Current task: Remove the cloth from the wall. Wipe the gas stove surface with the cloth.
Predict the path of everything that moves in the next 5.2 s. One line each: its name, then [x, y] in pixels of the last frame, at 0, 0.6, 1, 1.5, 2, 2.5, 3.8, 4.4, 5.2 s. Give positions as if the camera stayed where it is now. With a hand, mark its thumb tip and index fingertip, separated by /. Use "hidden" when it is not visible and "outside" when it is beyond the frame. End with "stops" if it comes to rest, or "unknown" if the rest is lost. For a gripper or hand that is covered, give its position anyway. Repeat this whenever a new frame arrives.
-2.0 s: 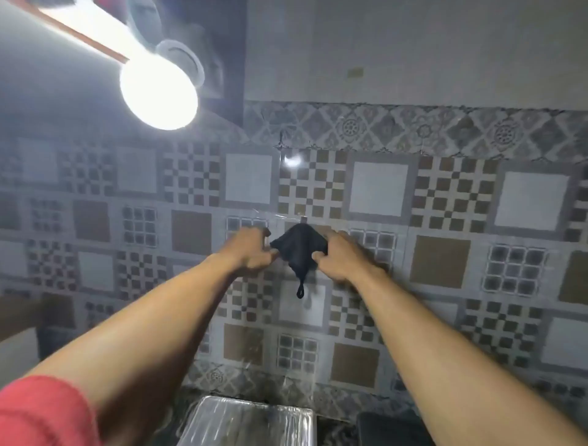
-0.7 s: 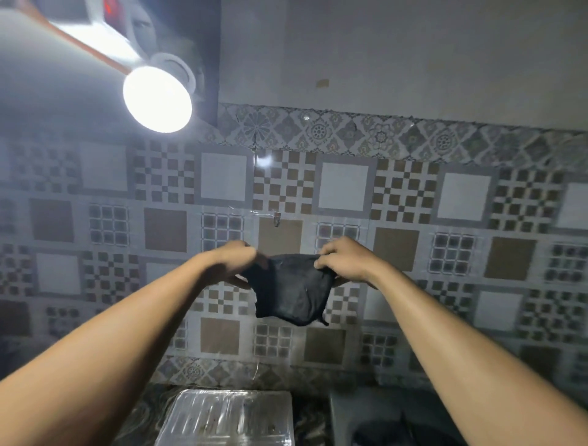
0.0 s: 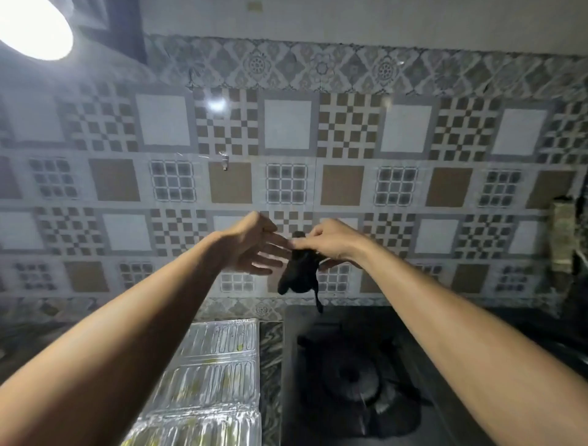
dark grey cloth: [300, 270] [317, 293] [311, 316] [298, 325] [346, 311] [410, 306] [416, 358] [499, 369] [443, 426]
left hand: [273, 231]/[294, 252] [363, 357]/[337, 330] [367, 364]/[335, 334] [366, 365]/[335, 332] [375, 358]/[345, 328] [412, 359]/[385, 325] [409, 368]/[384, 338] [417, 376]/[399, 345] [409, 388]/[395, 352]
right hand: [288, 245]/[307, 255] [322, 277]/[315, 276] [335, 315]/[326, 316] [307, 319]/[289, 305] [358, 315]/[335, 305] [404, 317]/[399, 301] [419, 381]/[406, 354] [494, 386]/[492, 362] outside/[425, 427]

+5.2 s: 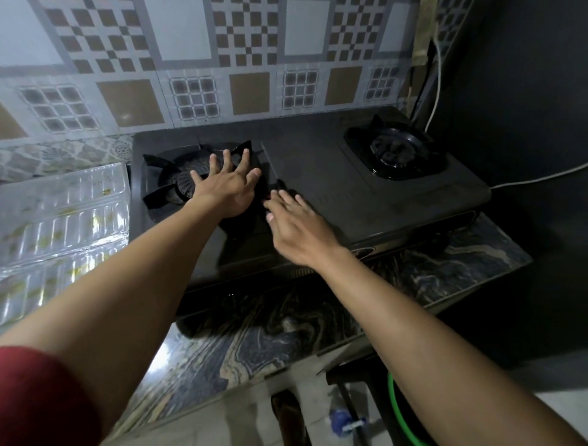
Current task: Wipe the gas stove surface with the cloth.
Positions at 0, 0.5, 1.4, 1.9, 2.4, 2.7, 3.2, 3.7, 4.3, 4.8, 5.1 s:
dark grey cloth: [277, 195] [314, 203] [433, 184] [473, 169] [453, 153] [440, 137] [405, 110] [375, 109] [335, 113] [322, 111] [311, 113]
left hand: [255, 176]/[246, 150] [258, 171]/[246, 148] [358, 179]/[342, 163] [347, 170]/[336, 161] [346, 173]/[324, 157] [345, 172]/[323, 154] [347, 170]/[325, 154] [347, 164]/[328, 148] [339, 165]/[318, 147] [332, 161]/[317, 145] [308, 156]/[306, 151]
right hand: [272, 213]/[266, 201] [311, 226]/[304, 207] [435, 195]/[426, 183] [472, 184]/[466, 168] [456, 157]/[444, 147] [441, 143]/[433, 135] [412, 115]/[400, 108] [383, 111]/[367, 102] [346, 116]/[326, 110] [333, 118]/[320, 108] [323, 112]/[306, 110]

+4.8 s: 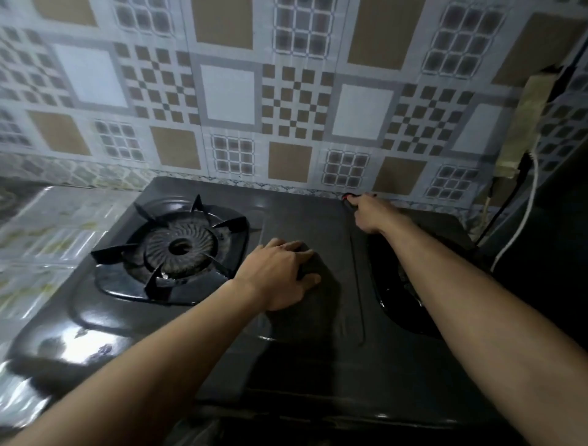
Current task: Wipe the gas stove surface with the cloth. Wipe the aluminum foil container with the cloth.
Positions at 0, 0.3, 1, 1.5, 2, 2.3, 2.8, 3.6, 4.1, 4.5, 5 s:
dark grey cloth: [350, 201] [329, 203] [248, 236] [212, 304] [51, 327] [4, 330] outside outside outside [7, 223] [33, 215]
left hand: [321, 274]/[316, 244] [287, 261]/[294, 251] [152, 265]/[164, 240] [119, 265]/[146, 239] [99, 256]/[134, 235] [96, 258]/[133, 237] outside/[24, 243] outside outside outside [1, 232]/[44, 191]
right hand: [359, 213]/[350, 196] [342, 206]/[325, 198] [258, 250]/[254, 230] [204, 332]/[224, 307] [35, 343]/[75, 310] [3, 372]/[15, 320] outside outside outside [13, 205]/[1, 198] [33, 196]/[41, 188]

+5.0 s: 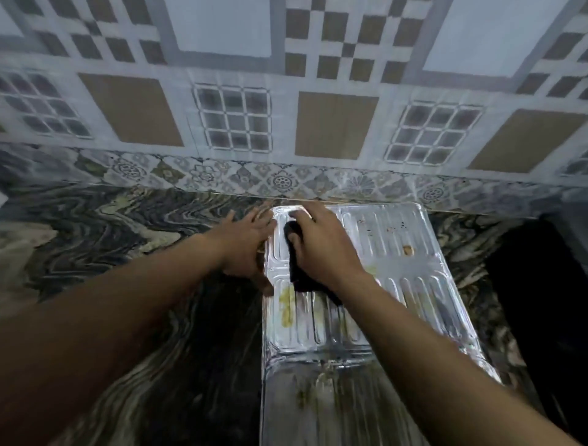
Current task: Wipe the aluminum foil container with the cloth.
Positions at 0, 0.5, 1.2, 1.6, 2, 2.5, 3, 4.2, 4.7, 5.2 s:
dark grey cloth: [301, 262] [313, 230] [400, 255] [281, 282] [375, 285] [406, 283] [283, 308] [411, 384] [328, 367] [274, 442]
left hand: [272, 293]/[278, 215] [271, 295]/[277, 215] [275, 294]/[278, 215] [264, 289]/[278, 215] [263, 288]/[276, 214] [275, 382]/[270, 269] [269, 379]/[265, 269] [271, 375]/[290, 288] [273, 370]/[286, 283] [273, 367]/[285, 283]
right hand: [297, 232]/[295, 217] [314, 233]/[320, 210] [398, 261]/[413, 240] [286, 296]/[276, 265] [386, 310]/[376, 260] [404, 297]/[409, 262] [298, 332]/[264, 309] [404, 430]/[416, 366] [335, 403]/[328, 356] outside/[264, 422]

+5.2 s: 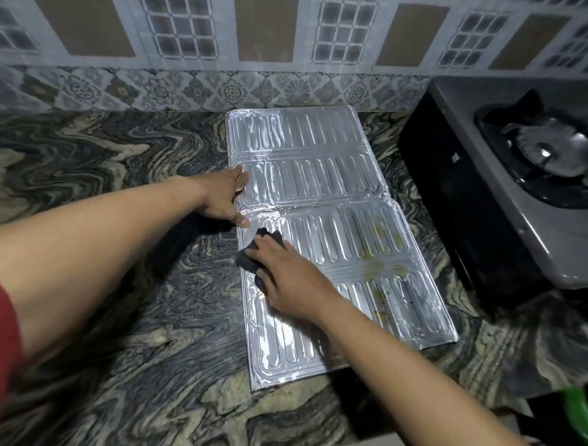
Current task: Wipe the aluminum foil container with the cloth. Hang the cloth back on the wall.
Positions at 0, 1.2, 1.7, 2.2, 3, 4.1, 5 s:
dark grey cloth: [257, 252] [278, 282] [401, 244] [268, 312] [403, 286] [456, 367] outside
left hand: [249, 222]/[248, 168] [250, 233]/[266, 197] [268, 239]/[277, 206] [270, 258]/[281, 229] [298, 275]/[289, 237] [369, 314]/[386, 274] outside
right hand: [262, 267]/[248, 244] [286, 301]/[269, 264] [402, 265]/[404, 228] [275, 343]/[259, 296] [402, 297]/[399, 262] [447, 337]/[426, 328] outside

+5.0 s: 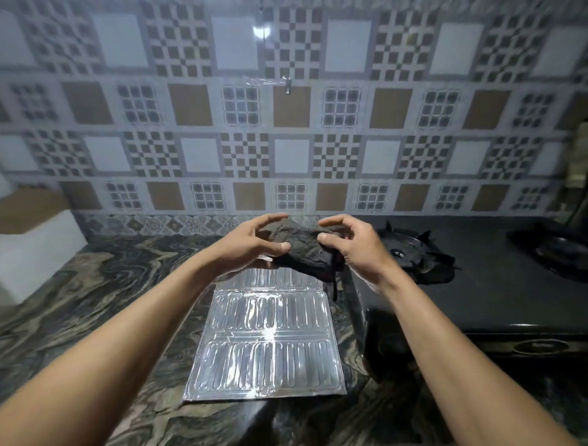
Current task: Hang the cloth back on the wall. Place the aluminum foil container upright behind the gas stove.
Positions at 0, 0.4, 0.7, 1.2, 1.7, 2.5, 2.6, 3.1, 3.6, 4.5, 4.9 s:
dark grey cloth: [305, 250] [301, 210] [300, 194] [296, 172] [287, 144] [286, 118] [285, 119] [288, 108] [288, 112] [288, 112] hidden
ribbed aluminum foil container: [268, 317] [268, 317] [268, 317] [268, 317] [268, 317] [268, 317] [268, 317] [268, 317] [268, 317] [268, 317] [279, 305]
left hand: [288, 251]/[291, 220] [283, 194]/[286, 172] [284, 180]/[290, 151] [292, 150]/[297, 132] [270, 106]/[286, 107] [278, 107]/[287, 103] [274, 111]/[280, 100] [279, 100]/[277, 89] [266, 148]/[245, 132] [237, 313]/[203, 318] [224, 342]/[207, 346]
right hand: [318, 235]/[317, 226] [314, 198]/[307, 187] [309, 183]/[310, 171] [305, 142]/[302, 149] [308, 114]/[295, 114] [301, 108]/[295, 90] [301, 110]/[294, 92] [310, 104]/[306, 84] [292, 139]/[294, 117] [265, 282]/[238, 266] [253, 301]/[206, 284]

